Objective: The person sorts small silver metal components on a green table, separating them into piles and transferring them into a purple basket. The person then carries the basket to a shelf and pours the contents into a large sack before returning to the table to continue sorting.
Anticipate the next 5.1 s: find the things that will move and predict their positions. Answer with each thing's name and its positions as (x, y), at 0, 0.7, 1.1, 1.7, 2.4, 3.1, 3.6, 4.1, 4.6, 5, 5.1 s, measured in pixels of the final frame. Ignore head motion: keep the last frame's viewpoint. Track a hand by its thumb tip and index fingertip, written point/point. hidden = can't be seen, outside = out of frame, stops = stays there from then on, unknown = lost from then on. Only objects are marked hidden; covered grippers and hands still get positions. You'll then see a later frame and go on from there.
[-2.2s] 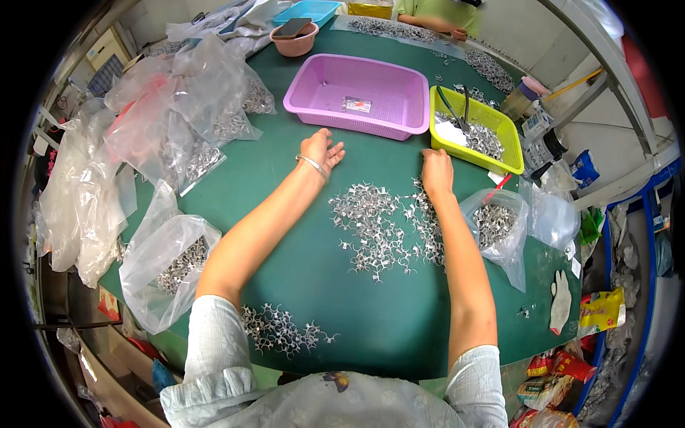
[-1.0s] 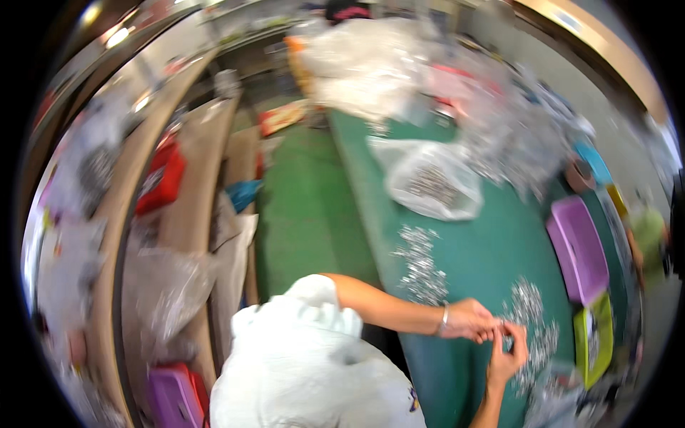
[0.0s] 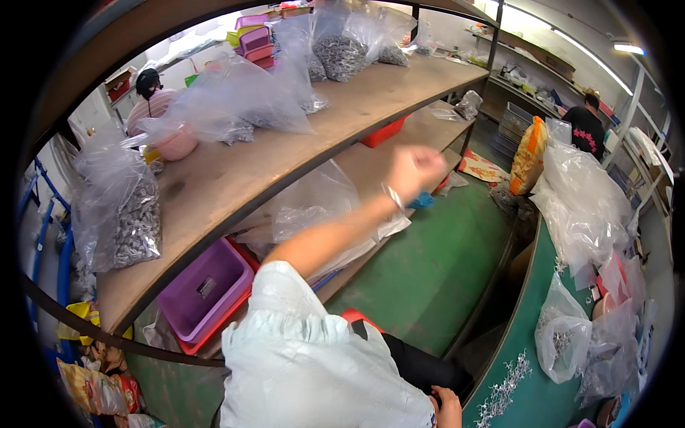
left hand: (443, 168)/(440, 163) (277, 74)/(271, 76) (285, 76)/(279, 76) (304, 48)/(306, 47) (294, 75)/(292, 71) (292, 72)/(290, 76) (509, 170)/(523, 169) (464, 420)/(474, 422) outside stops
right hand: (432, 397)/(435, 388) (431, 400)/(432, 391) (432, 400)/(433, 391) (433, 399)/(434, 392) (432, 398)/(435, 390) (431, 399)/(434, 391) (452, 425)/(462, 420) outside outside outside outside

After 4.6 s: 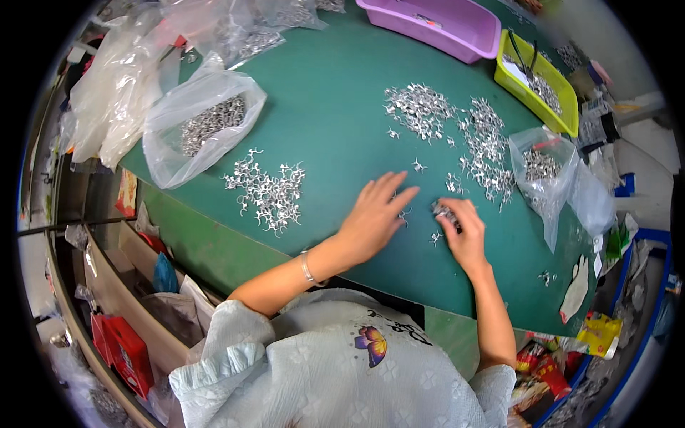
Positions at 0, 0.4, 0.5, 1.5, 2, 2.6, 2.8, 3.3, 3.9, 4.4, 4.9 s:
bunch of silver metal components: (445, 214) (500, 216) (503, 218) hidden hidden hidden hidden hidden hidden hidden hidden
small silver metal component: (404, 215) (402, 204) (407, 209) (386, 222) (362, 216) (336, 209) stops
left hand: (395, 215)/(405, 191) (388, 208)/(402, 194) (389, 214)/(406, 197) (375, 230)/(383, 215) (364, 232)/(372, 220) (372, 231)/(386, 216) (387, 244)/(399, 228) (415, 251)/(422, 239) (413, 247)/(436, 240) (355, 216)/(362, 207) (402, 255)/(426, 239)
right hand: (440, 216)/(443, 200) (494, 220)/(502, 204) (475, 235)/(484, 219) (405, 259)/(414, 232) (427, 280)/(436, 258) (421, 271)/(439, 245) (435, 272)/(454, 252) (448, 261)/(453, 252) (443, 268)/(446, 255) (452, 280)/(465, 264) (429, 273)/(441, 247)

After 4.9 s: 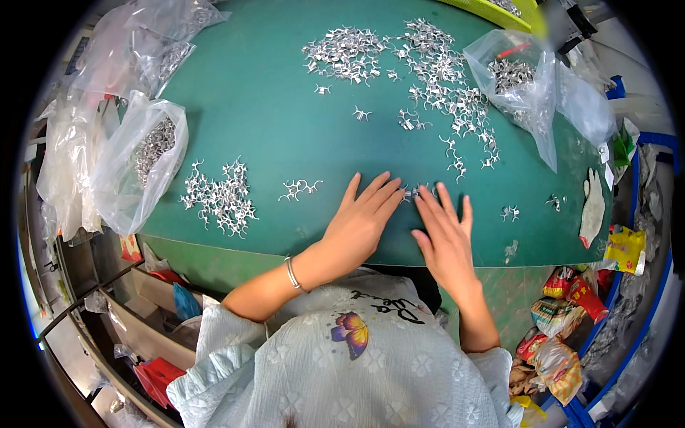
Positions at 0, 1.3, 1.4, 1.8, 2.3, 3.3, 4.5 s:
small silver metal component: hidden (407, 236) (391, 237) (368, 215) hidden hidden hidden
left hand: (379, 217)/(401, 192) (384, 223)/(395, 204) (387, 229)/(395, 213) (368, 224)/(369, 209) (370, 210)/(376, 184) (386, 215)/(409, 192) (377, 222)/(387, 197)
right hand: (416, 229)/(422, 196) (413, 250)/(411, 237) (405, 251)/(401, 237) (427, 245)/(429, 221) (448, 201)/(470, 169) (436, 181)/(449, 146) (454, 208)/(468, 174)

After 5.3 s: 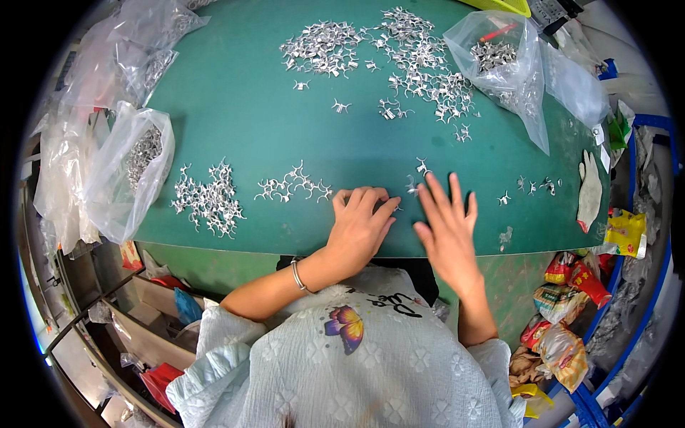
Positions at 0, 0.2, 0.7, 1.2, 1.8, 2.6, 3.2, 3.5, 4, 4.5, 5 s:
small silver metal component: (339, 106) (339, 106) (339, 106) (339, 106) (339, 106) (358, 134) (364, 132) stops
left hand: (388, 221)/(397, 199) (385, 221)/(392, 198) (409, 225)/(419, 207) (331, 207)/(335, 192) (329, 205)/(333, 182) (385, 184)/(396, 156) (398, 211)/(419, 193) (396, 215)/(418, 198) (396, 202)/(407, 186) (375, 193)/(378, 174) (399, 220)/(411, 197)
right hand: (421, 223)/(426, 187) (422, 217)/(424, 181) (428, 238)/(436, 200) (464, 219)/(484, 189) (443, 202)/(463, 166) (426, 210)/(435, 168) (455, 200)/(457, 182) (442, 212)/(443, 190) (443, 206)/(446, 197) (447, 197)/(449, 184) (452, 215)/(448, 198)

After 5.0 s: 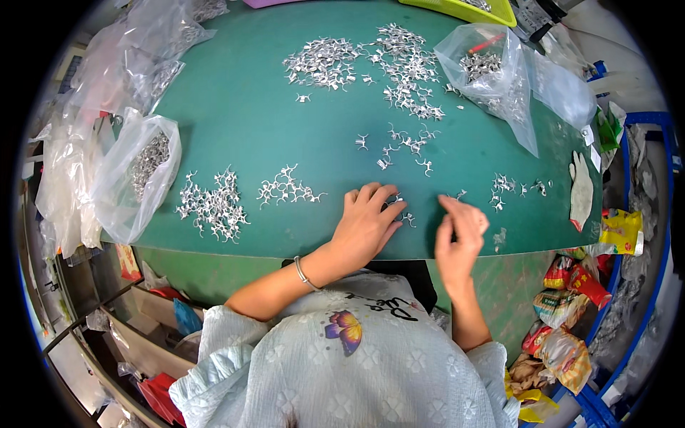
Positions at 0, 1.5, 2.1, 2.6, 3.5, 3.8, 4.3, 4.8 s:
small silver metal component: hidden (455, 203) (444, 211) (414, 169) hidden hidden hidden hidden
left hand: (397, 225)/(407, 202) (409, 227)/(418, 212) (425, 229)/(434, 208) (411, 169)/(410, 161) (405, 229)/(414, 206) (399, 228)/(407, 210) (389, 224)/(393, 212) (347, 204)/(351, 178)
right hand: (447, 218)/(443, 201) (455, 202)/(461, 197) (452, 212)/(442, 208) (437, 215)/(434, 208) (442, 217)/(448, 204) (441, 207)/(442, 198) (414, 216)/(419, 195) (440, 195)/(449, 166)

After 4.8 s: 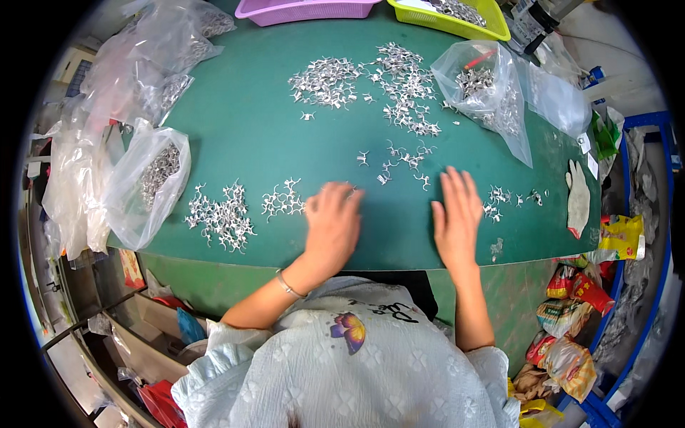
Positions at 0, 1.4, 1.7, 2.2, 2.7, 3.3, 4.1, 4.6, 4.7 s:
small silver metal component: (363, 158) (363, 158) (363, 158) (363, 158) (363, 158) (363, 158) (363, 158) (378, 184) (378, 185)
small silver metal component: (383, 179) (383, 179) (383, 179) (392, 189) (441, 209) (467, 209) hidden hidden hidden
left hand: (349, 218)/(353, 192) (363, 222)/(364, 209) (369, 227)/(371, 214) (363, 215)/(364, 203) (376, 225)/(376, 203) (368, 223)/(367, 198) (347, 200)/(350, 177) (373, 216)/(382, 195) (380, 228)/(389, 209)
right hand: (438, 208)/(446, 180) (408, 204)/(410, 194) (408, 218)/(411, 204) (396, 200)/(398, 190) (448, 208)/(440, 208) (464, 212)/(469, 204) (405, 184)/(411, 150) (408, 239)/(409, 210) (410, 243)/(412, 215)

